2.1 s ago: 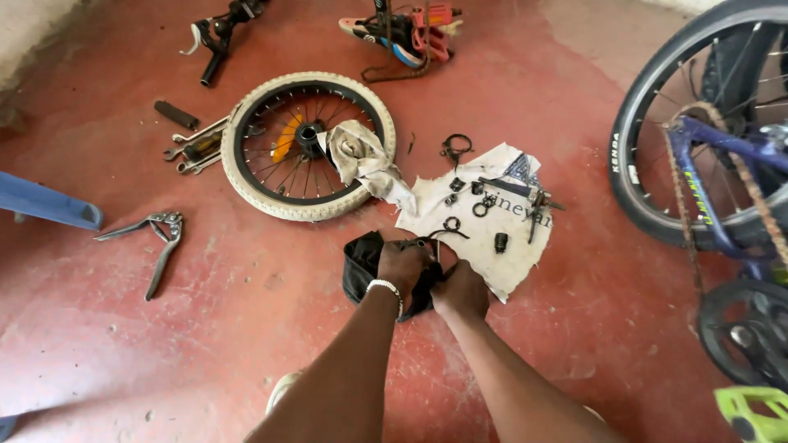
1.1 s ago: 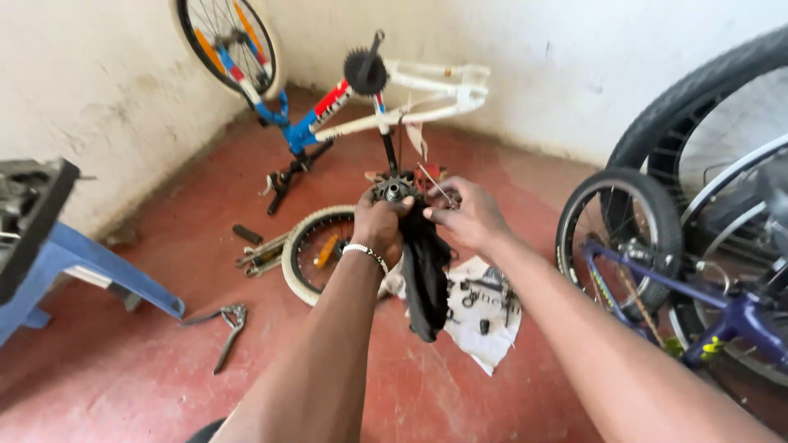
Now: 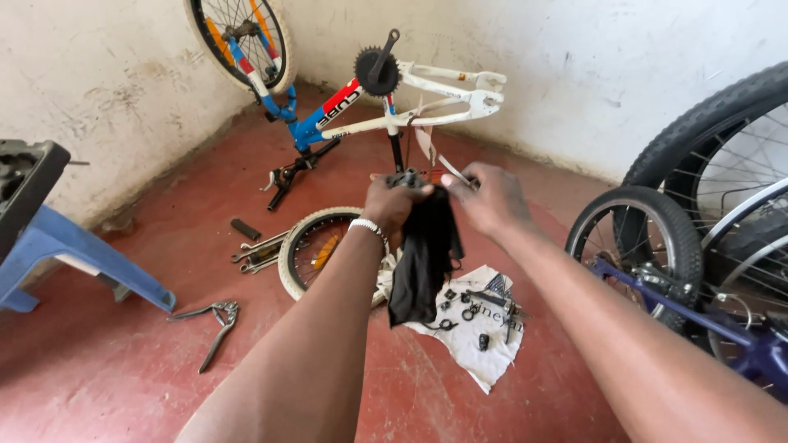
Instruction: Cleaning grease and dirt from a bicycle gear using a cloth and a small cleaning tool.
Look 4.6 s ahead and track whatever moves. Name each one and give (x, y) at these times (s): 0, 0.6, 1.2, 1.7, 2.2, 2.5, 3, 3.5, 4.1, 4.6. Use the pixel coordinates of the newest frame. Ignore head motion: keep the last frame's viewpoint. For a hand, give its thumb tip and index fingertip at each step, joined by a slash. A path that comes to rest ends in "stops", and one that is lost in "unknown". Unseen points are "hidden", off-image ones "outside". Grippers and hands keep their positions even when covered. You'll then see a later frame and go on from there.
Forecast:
metal sprocket gear with hub: (404, 182) (401, 178) (406, 173) (421, 173) (436, 186) (432, 183) (446, 185) (428, 176) stops
black cleaning cloth: (422, 256) (411, 251) (422, 248) (434, 235) (454, 271) (453, 244) (451, 246) (445, 239) (448, 248) (437, 246)
small red-handled screwdriver: (462, 177) (443, 198) (444, 183) (445, 180) (457, 183) (469, 169) (484, 168) (460, 180) (463, 192) (456, 193)
left hand: (436, 189)/(410, 184) (422, 185)/(402, 181) (414, 159)/(400, 164) (412, 161)/(417, 162) (428, 174)/(435, 179) (420, 179)/(430, 185) (457, 166)/(455, 170) (441, 179)/(418, 168) (443, 179)/(419, 164) (420, 167)/(422, 159)
right hand: (448, 187)/(453, 188) (448, 197)/(441, 191) (445, 187)/(445, 181) (444, 184)/(441, 177) (459, 186)/(452, 182) (452, 184)/(447, 172) (464, 178)/(470, 172) (462, 183)/(462, 192) (471, 192)/(461, 208) (458, 195)/(460, 214)

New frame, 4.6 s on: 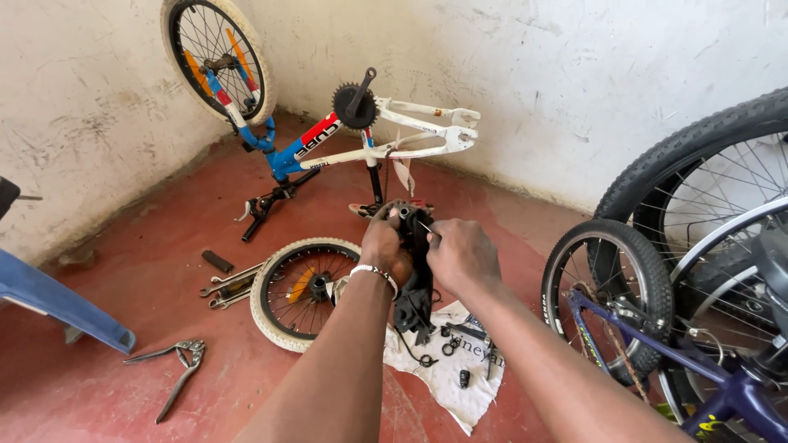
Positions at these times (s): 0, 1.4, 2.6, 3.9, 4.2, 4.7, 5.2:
metal sprocket gear with hub: (405, 214) (415, 212) (427, 230) (419, 221) (412, 213) (417, 221) (407, 213)
black cleaning cloth: (415, 285) (423, 290) (418, 307) (427, 301) (422, 281) (421, 304) (439, 278)
small red-handled screwdriver: (432, 234) (435, 224) (443, 244) hidden hidden (446, 231) (457, 239)
left hand: (397, 207)/(400, 199) (406, 201)/(410, 201) (424, 221)/(428, 223) (407, 204)/(405, 209) (401, 200)/(409, 201) (393, 215)/(401, 210) (395, 201)/(394, 198)
right hand: (435, 236)/(436, 254) (432, 223)/(435, 221) (447, 241)/(449, 240) (432, 230)/(436, 227) (431, 223)/(432, 224) (440, 231)/(440, 228) (434, 218)/(438, 212)

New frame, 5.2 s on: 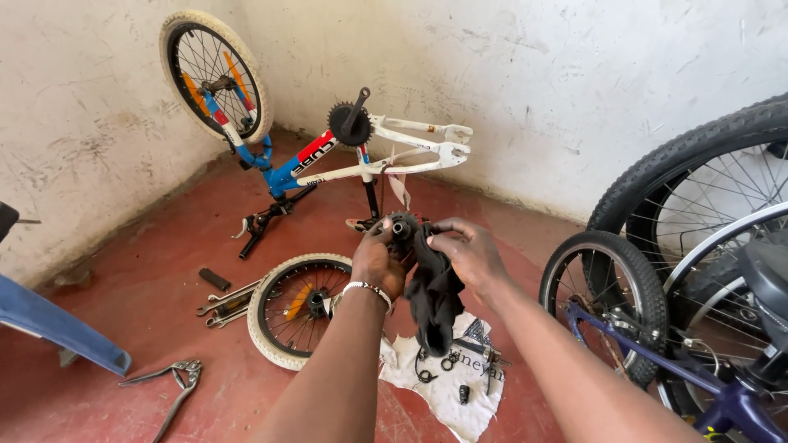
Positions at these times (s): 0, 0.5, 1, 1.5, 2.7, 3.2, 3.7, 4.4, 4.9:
metal sprocket gear with hub: (401, 228) (413, 235) (416, 231) (413, 235) (424, 229) (425, 235) (435, 254) (431, 253) (422, 234)
black cleaning cloth: (433, 292) (423, 312) (435, 302) (431, 297) (432, 287) (439, 307) (439, 304) (435, 298) (434, 326)
small red-handled screwdriver: (450, 253) (462, 261) (473, 269) hidden hidden (467, 227) (452, 226) (446, 226) (471, 240)
left hand: (389, 217)/(388, 213) (413, 220)/(417, 222) (433, 242)/(407, 226) (429, 250)/(406, 226) (410, 223)/(411, 217) (418, 228)/(421, 222) (433, 241)/(443, 234) (427, 240)/(428, 238) (402, 222)/(411, 225)
right hand: (427, 233)/(431, 227) (424, 227)/(433, 226) (439, 236)/(441, 233) (440, 247)/(445, 243) (440, 231)/(439, 225) (440, 238)/(444, 231) (437, 251)/(437, 242) (436, 250)/(436, 244) (446, 240)/(448, 238)

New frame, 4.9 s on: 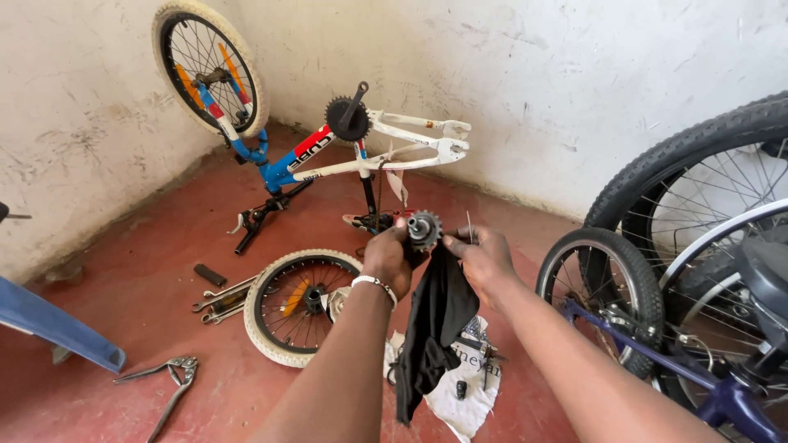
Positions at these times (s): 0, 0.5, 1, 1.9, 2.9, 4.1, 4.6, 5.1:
black cleaning cloth: (433, 322) (425, 289) (417, 294) (420, 294) (416, 295) (422, 299) (426, 297) (429, 302)
small red-handled screwdriver: (472, 236) (468, 243) (446, 226) (441, 231) (442, 234) (456, 219) (460, 227) (475, 208)
left hand: (402, 218)/(411, 221) (402, 213)/(410, 212) (391, 215)/(399, 213) (399, 215)/(404, 212) (397, 219)/(403, 218) (395, 221)/(401, 219) (418, 218)/(423, 218) (407, 220)/(410, 221)
right hand: (446, 236)/(448, 234) (453, 227)/(452, 224) (449, 226)/(448, 237) (442, 230)/(441, 248) (443, 235)/(442, 245) (444, 222)/(449, 230) (448, 237)/(452, 236) (460, 212)/(466, 229)

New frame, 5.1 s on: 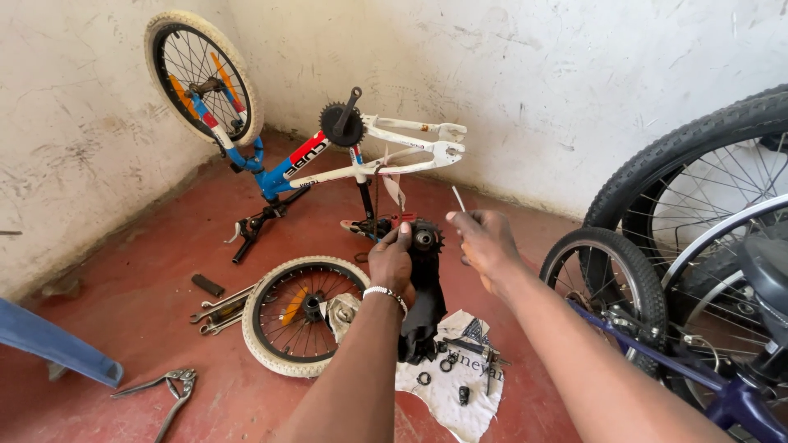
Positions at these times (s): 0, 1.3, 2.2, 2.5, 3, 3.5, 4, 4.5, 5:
metal sprocket gear with hub: (425, 239) (413, 226) (409, 226) (419, 229) (417, 239) (402, 229) (421, 235) stops
black cleaning cloth: (424, 305) (429, 299) (431, 282) (432, 299) (439, 287) (445, 267) (448, 312) (440, 280) (438, 290)
small red-handled screwdriver: (464, 210) (446, 249) (469, 248) (467, 241) (463, 229) (469, 217) (439, 229) (447, 227) (447, 229)
left hand: (400, 224)/(403, 226) (392, 225)/(394, 218) (389, 229)/(388, 222) (399, 227)/(399, 222) (413, 230)/(421, 227) (370, 213)/(401, 228) (406, 217)/(420, 233) (415, 223)/(431, 228) (423, 222)/(432, 229)
right hand: (449, 215)/(456, 232) (429, 242)/(458, 267) (451, 252)/(460, 272) (433, 250)/(443, 245) (427, 244)/(443, 235) (441, 218)/(447, 220) (431, 236)/(439, 220) (439, 236)/(455, 239) (444, 237)/(453, 244)

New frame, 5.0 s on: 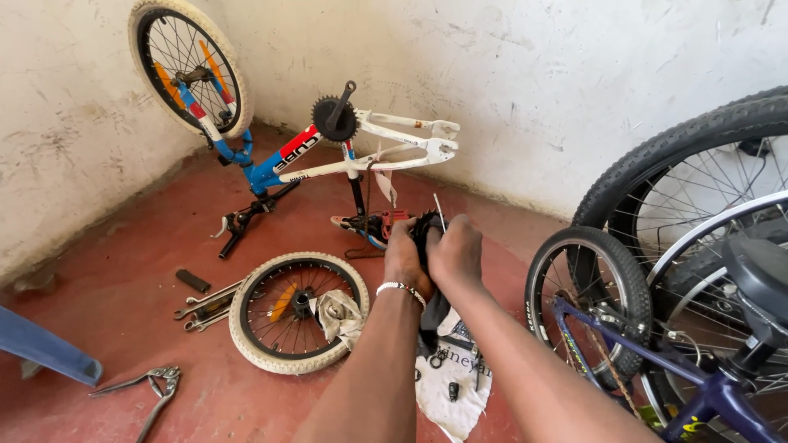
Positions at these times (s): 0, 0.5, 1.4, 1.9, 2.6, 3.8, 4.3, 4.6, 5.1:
metal sprocket gear with hub: (421, 228) (407, 229) (405, 218) (405, 218) (391, 211) (396, 215) (404, 215) (408, 214) (411, 214)
black cleaning cloth: (431, 283) (421, 273) (414, 283) (418, 286) (428, 278) (414, 296) (416, 311) (424, 318) (414, 322)
small red-handled screwdriver: (442, 221) (432, 225) (412, 232) (429, 220) (443, 209) (427, 221) (414, 228) (407, 236) (402, 242)
left hand: (417, 214)/(426, 221) (401, 215)/(409, 221) (389, 202)/(398, 223) (390, 210)/(399, 214) (357, 206)/(395, 208) (362, 203)/(400, 207) (375, 209)/(397, 221) (376, 211)/(401, 233) (389, 224)/(394, 226)
right hand: (438, 229)/(447, 236) (418, 232)/(434, 238) (416, 237)/(420, 241) (408, 225)/(410, 234) (412, 217)/(419, 220) (426, 220)/(426, 217) (422, 225)/(423, 243) (413, 227)/(407, 234) (394, 216)/(395, 219)

